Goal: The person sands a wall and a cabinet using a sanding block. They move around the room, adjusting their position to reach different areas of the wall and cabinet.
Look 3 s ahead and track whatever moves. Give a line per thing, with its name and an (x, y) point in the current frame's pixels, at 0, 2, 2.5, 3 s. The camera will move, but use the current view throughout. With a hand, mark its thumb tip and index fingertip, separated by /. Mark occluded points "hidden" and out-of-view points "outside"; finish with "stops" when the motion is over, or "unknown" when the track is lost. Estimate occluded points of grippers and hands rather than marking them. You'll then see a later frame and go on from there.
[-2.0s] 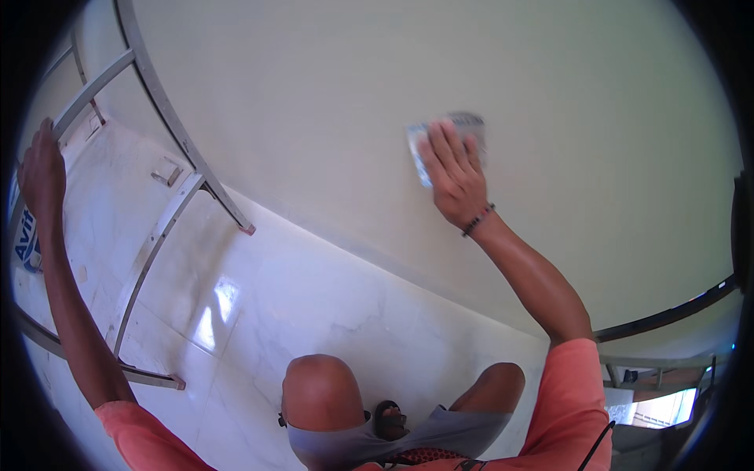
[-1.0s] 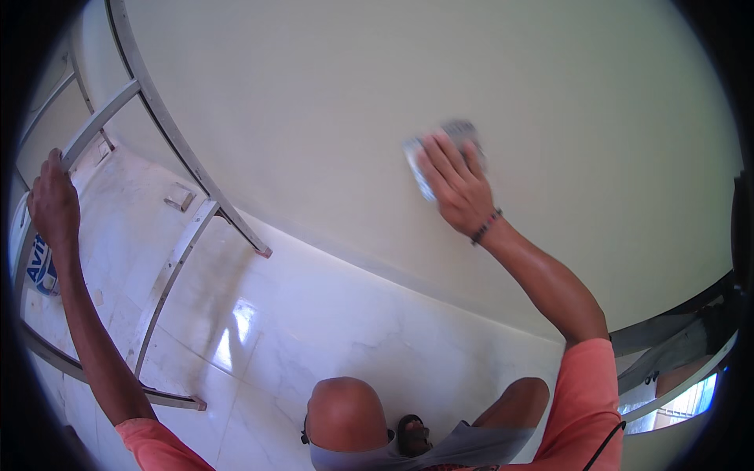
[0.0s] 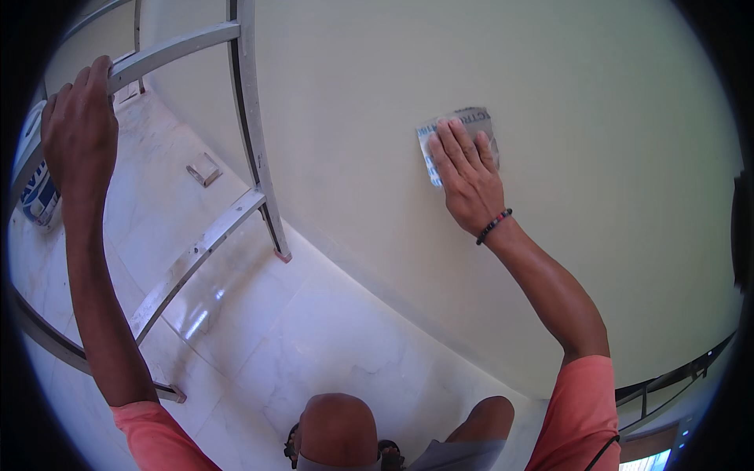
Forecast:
folded grey sandpaper: (457, 141) (441, 177) (446, 169) (480, 191)
right hand: (463, 181)/(446, 151) (443, 208)/(424, 182) (449, 200)/(428, 177) (478, 214)/(457, 191)

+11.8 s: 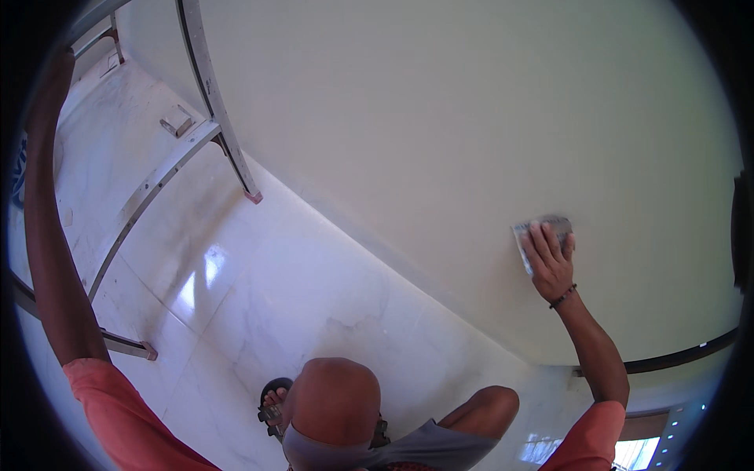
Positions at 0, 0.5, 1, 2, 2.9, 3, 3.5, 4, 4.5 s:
folded grey sandpaper: (542, 240) (455, 187) (435, 207) (608, 83) hidden hidden hidden hidden hidden
right hand: (538, 253)/(527, 234) (452, 207)/(433, 184) (438, 229)/(419, 207) (604, 114)/(592, 68) unknown

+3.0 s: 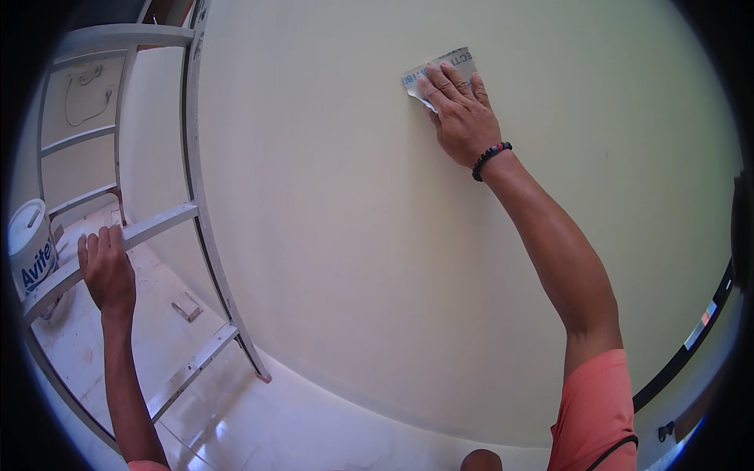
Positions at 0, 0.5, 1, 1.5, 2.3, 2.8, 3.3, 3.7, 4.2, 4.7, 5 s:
folded grey sandpaper: (441, 79) (418, 66) (498, 141) (445, 93) (353, 88) (333, 159) (404, 398) (383, 425) (364, 440) (368, 426) (510, 184)
left hand: (109, 247)/(112, 231) (110, 248)/(113, 233) (105, 249)/(106, 235) (112, 248)/(113, 240) (118, 247)/(118, 243) (127, 242)/(128, 240) (124, 247)/(124, 242) (125, 245)/(125, 238) (120, 250)/(120, 241) (117, 257)/(118, 240) (114, 256)/(114, 243)
right hand: (439, 108)/(425, 79) (419, 95)/(400, 67) (497, 174)/(483, 137) (441, 123)/(423, 92) (363, 120)/(337, 99) (344, 189)/(321, 171) (411, 415)/(394, 404) (398, 429)/(378, 424) (381, 443)/(357, 438) (382, 437)/(365, 424) (505, 229)/(506, 183)

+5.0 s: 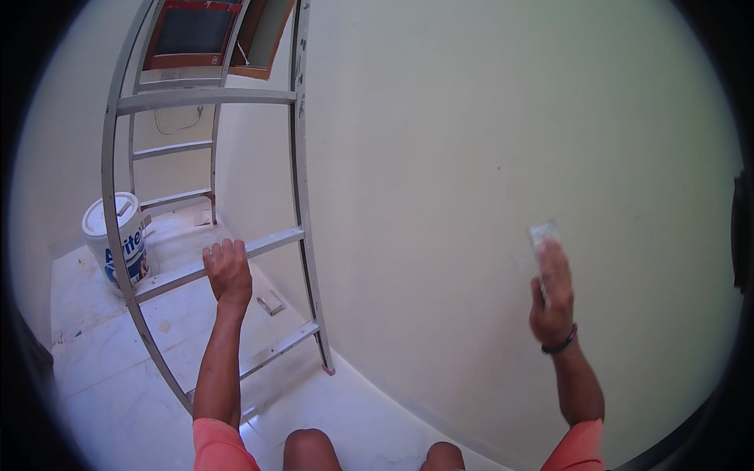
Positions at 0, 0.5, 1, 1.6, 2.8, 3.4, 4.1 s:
folded grey sandpaper: (545, 245) (454, 149) (538, 189) (595, 194) (532, 408) (563, 423) (572, 448)
left hand: (235, 259)/(236, 250) (245, 256)/(245, 248) (240, 256)/(241, 250) (227, 257)/(230, 248) (228, 261)/(229, 236) (229, 255)/(229, 235) (215, 251)/(214, 223)
right hand: (539, 279)/(540, 245) (444, 171)/(437, 147) (536, 215)/(523, 187) (592, 223)/(583, 192) (529, 421)/(521, 409) (546, 440)/(558, 421) (565, 450)/(574, 444)

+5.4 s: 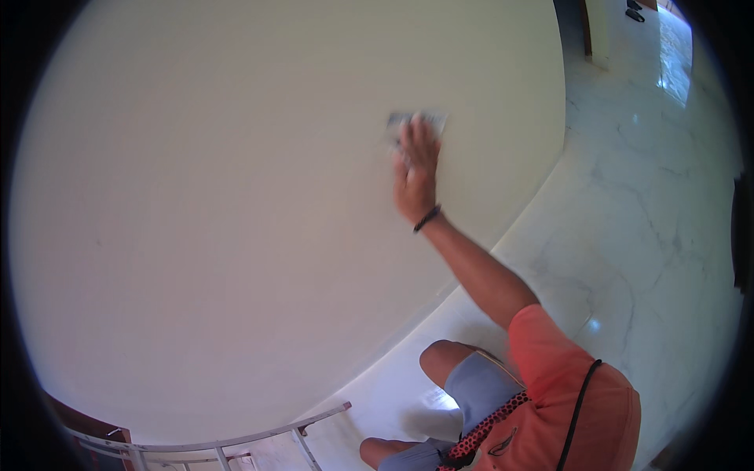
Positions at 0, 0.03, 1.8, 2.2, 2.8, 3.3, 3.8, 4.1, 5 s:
folded grey sandpaper: (415, 132) (427, 105) (186, 215) (158, 226) (111, 216) (89, 244) outside (537, 176) (450, 218)
right hand: (398, 153)/(404, 122) (406, 127)/(415, 97) (205, 217)/(171, 220) (177, 225)/(146, 231) (121, 216)/(97, 217) (101, 242)/(81, 248) outside/(464, 1) (531, 177)/(530, 171) (442, 221)/(458, 204)

